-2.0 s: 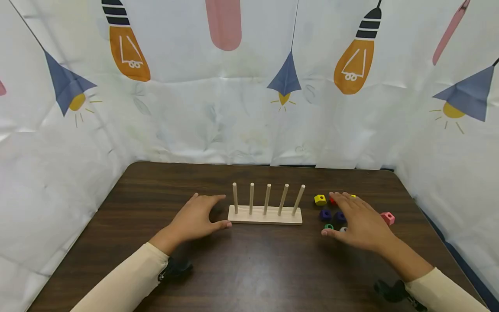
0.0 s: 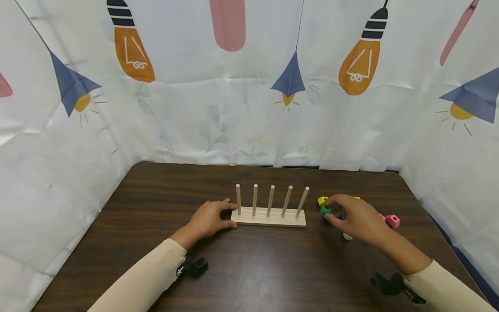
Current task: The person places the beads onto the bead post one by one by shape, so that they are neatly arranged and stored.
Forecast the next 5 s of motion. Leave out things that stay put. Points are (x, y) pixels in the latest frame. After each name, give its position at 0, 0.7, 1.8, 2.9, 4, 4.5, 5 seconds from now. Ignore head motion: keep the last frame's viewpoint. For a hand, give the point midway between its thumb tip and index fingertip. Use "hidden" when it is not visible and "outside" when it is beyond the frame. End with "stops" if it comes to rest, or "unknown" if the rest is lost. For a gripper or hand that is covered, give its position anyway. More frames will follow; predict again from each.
green round bead: (325, 211) (323, 193) (306, 182) (284, 181) (262, 182) (251, 181) (243, 181)
right hand: (320, 214) (317, 197) (299, 185) (276, 184) (252, 184) (242, 183) (233, 184)

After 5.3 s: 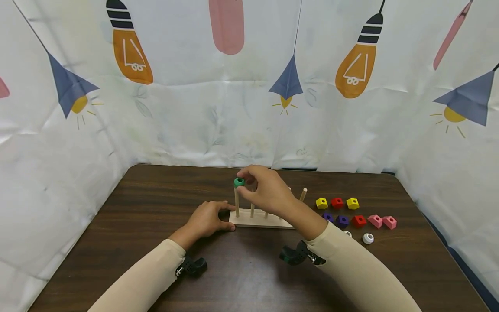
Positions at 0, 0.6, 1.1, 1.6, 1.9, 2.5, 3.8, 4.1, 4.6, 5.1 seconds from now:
green round bead: (239, 183) (235, 188) (236, 192) (237, 199) (237, 206) (238, 212) stops
right hand: (229, 185) (225, 190) (225, 193) (233, 191) (233, 199) (233, 205) (262, 226) (281, 228) (315, 230) (334, 237)

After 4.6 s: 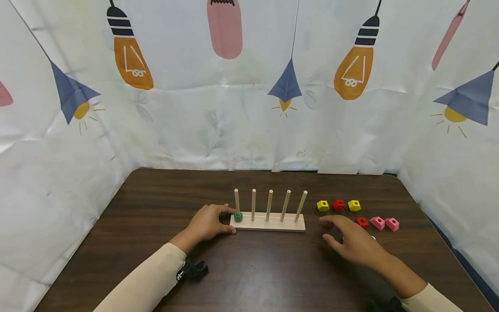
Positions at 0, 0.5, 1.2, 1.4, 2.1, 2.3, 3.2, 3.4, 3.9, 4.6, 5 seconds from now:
white round bead: (348, 238) (348, 238) (345, 238) (339, 234) (322, 213) (320, 208) (311, 188) (308, 186) (297, 187) (281, 186) (273, 186)
right hand: (316, 232) (335, 240) (337, 242) (333, 239) (316, 218) (314, 212) (304, 191) (301, 189) (289, 189) (274, 189) (265, 189)

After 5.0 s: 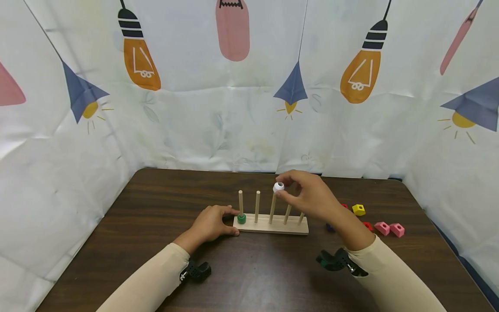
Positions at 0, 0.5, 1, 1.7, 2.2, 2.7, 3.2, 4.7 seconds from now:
white round bead: (278, 187) (267, 188) (259, 187) (246, 187) (240, 190) (241, 196) (241, 205) (242, 214)
right hand: (269, 191) (258, 191) (248, 190) (235, 190) (229, 192) (229, 197) (238, 194) (267, 231)

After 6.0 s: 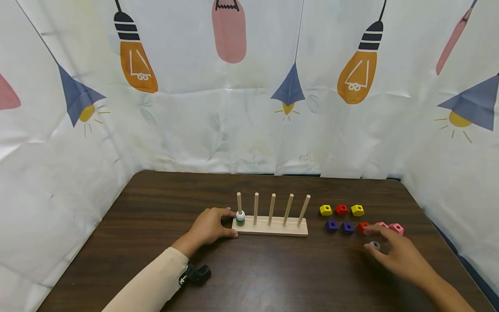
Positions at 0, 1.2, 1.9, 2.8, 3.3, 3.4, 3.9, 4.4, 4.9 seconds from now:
white round bead: (374, 246) (355, 243) (331, 225) (317, 194) (309, 188) (307, 188) (296, 189) (285, 188) (275, 188)
right hand: (359, 241) (345, 246) (322, 229) (308, 199) (299, 193) (296, 192) (285, 193) (273, 193) (263, 193)

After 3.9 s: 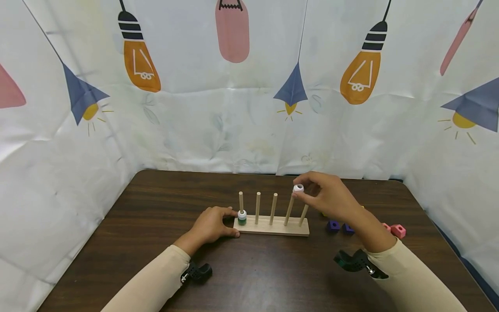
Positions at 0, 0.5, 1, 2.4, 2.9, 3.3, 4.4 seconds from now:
white round bead: (298, 189) (287, 188) (277, 188) (248, 187) (242, 188) (240, 189) (241, 208)
right hand: (287, 193) (275, 193) (265, 192) (233, 190) (228, 189) (226, 191) (236, 197)

